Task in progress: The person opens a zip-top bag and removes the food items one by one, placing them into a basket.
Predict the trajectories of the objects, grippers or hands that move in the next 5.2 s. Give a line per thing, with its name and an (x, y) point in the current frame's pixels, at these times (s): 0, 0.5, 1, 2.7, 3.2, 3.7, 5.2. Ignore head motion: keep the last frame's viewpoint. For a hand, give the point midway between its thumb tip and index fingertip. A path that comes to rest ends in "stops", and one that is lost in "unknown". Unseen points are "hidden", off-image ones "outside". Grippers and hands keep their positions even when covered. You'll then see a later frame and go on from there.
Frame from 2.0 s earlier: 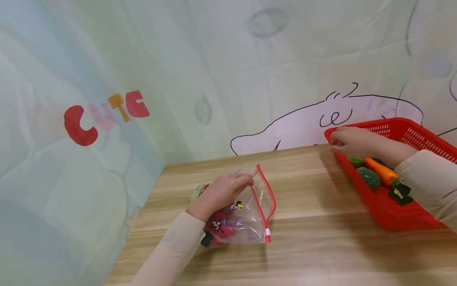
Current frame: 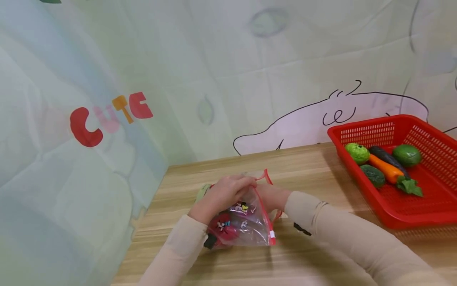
red bell pepper: hidden (264, 207) (286, 189) hidden hidden (417, 161) (417, 161)

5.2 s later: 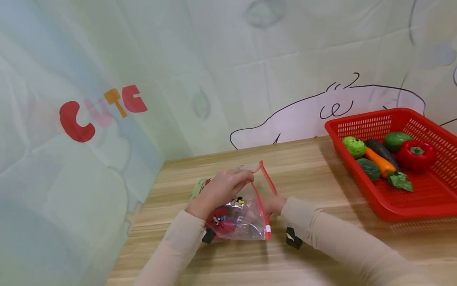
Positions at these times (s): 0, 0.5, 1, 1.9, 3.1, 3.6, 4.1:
red bell pepper: (222, 221) (222, 222) (239, 212) (282, 187) hidden hidden (427, 174)

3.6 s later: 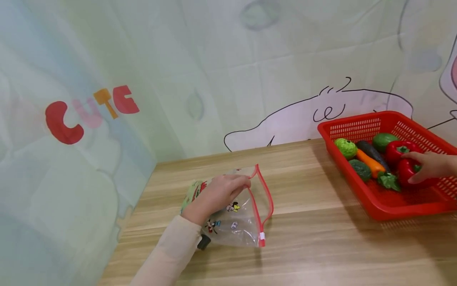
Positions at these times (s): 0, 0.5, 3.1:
clear zip-top bag with red zipper: (231, 214) (231, 215) (242, 217)
left hand: (241, 186) (241, 187) (251, 188)

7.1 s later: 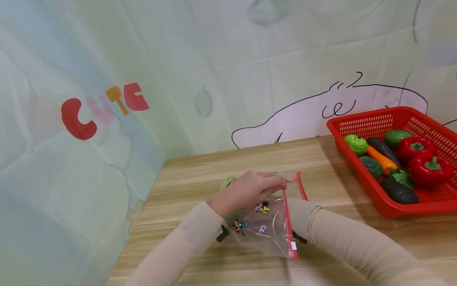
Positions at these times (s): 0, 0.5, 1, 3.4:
left hand: (274, 188) (272, 190) (270, 190) (265, 188)

